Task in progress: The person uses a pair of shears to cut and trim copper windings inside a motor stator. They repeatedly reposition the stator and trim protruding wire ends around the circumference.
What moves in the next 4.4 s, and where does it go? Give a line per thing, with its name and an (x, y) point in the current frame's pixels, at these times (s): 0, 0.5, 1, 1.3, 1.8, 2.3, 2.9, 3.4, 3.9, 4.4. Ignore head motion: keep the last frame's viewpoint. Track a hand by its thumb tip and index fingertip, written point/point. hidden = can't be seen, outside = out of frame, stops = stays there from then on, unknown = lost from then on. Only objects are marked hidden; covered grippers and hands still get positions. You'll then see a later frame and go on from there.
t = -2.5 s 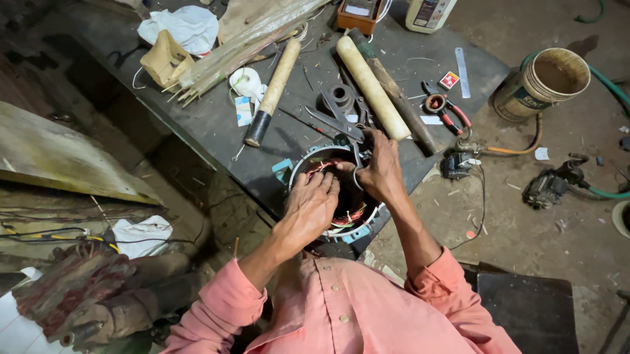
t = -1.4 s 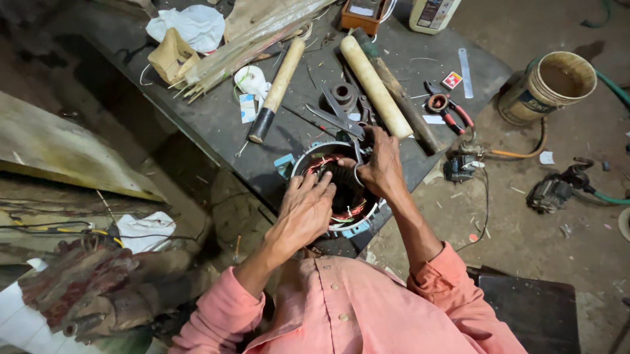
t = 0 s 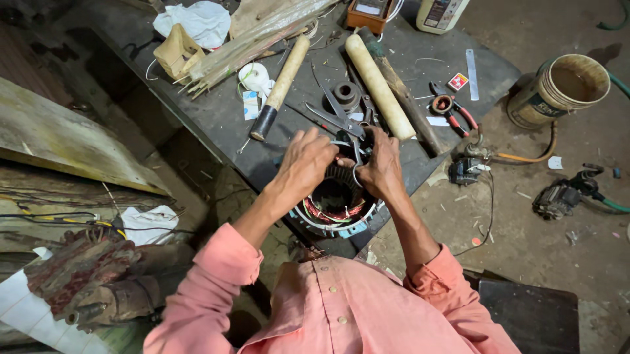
left hand: (338, 150)/(342, 143) (351, 149)/(342, 151) (340, 149)/(350, 139) (326, 153)/(335, 121) (333, 143)/(334, 139) (334, 146)/(340, 131) (324, 149)/(332, 126) (342, 151)/(331, 150) (325, 164)/(331, 147) (322, 166)/(333, 150)
right hand: (326, 158)/(358, 114) (327, 159)/(360, 113) (327, 157)/(359, 113) (327, 158)/(361, 113) (329, 159)/(360, 116) (330, 160)/(360, 118) (327, 152)/(364, 114) (327, 151)/(362, 115) (332, 157)/(365, 125) (333, 154)/(362, 125)

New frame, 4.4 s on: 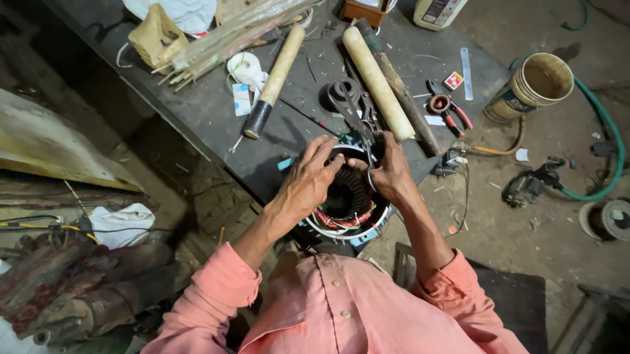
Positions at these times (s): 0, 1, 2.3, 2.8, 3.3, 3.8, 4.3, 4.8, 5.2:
large metal shears: (362, 134) (419, 190) (390, 180) (376, 163) (370, 152) (413, 131) (368, 129) stops
left hand: (327, 170)/(339, 153) (325, 172)/(316, 167) (326, 176)/(316, 174) (326, 175)/(316, 173) (325, 175)/(317, 172) (318, 176)/(325, 154) (334, 179)/(336, 153) (337, 180)/(339, 154) (340, 177)/(345, 155)
right hand: (340, 158)/(369, 127) (422, 228)/(433, 182) (410, 198)/(425, 186) (399, 186)/(390, 168) (369, 168)/(363, 166) (398, 171)/(414, 133) (344, 170)/(386, 128) (345, 162)/(372, 134) (344, 155)/(369, 131)

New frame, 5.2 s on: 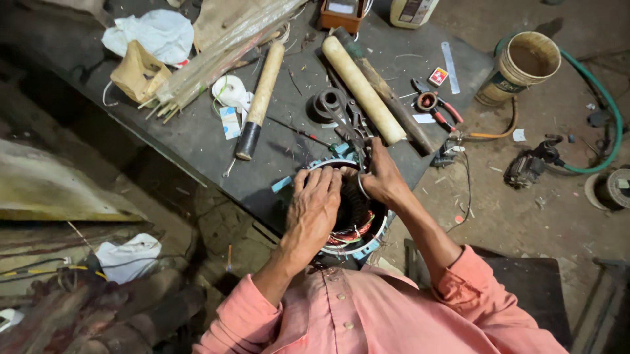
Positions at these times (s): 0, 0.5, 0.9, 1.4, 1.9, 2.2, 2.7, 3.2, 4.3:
left hand: (335, 192)/(338, 169) (331, 191)/(335, 172) (331, 190)/(335, 171) (336, 194)/(341, 172) (335, 194)/(337, 167) (329, 191)/(329, 168) (329, 192)/(326, 170) (326, 190)/(325, 167) (330, 191)/(331, 170)

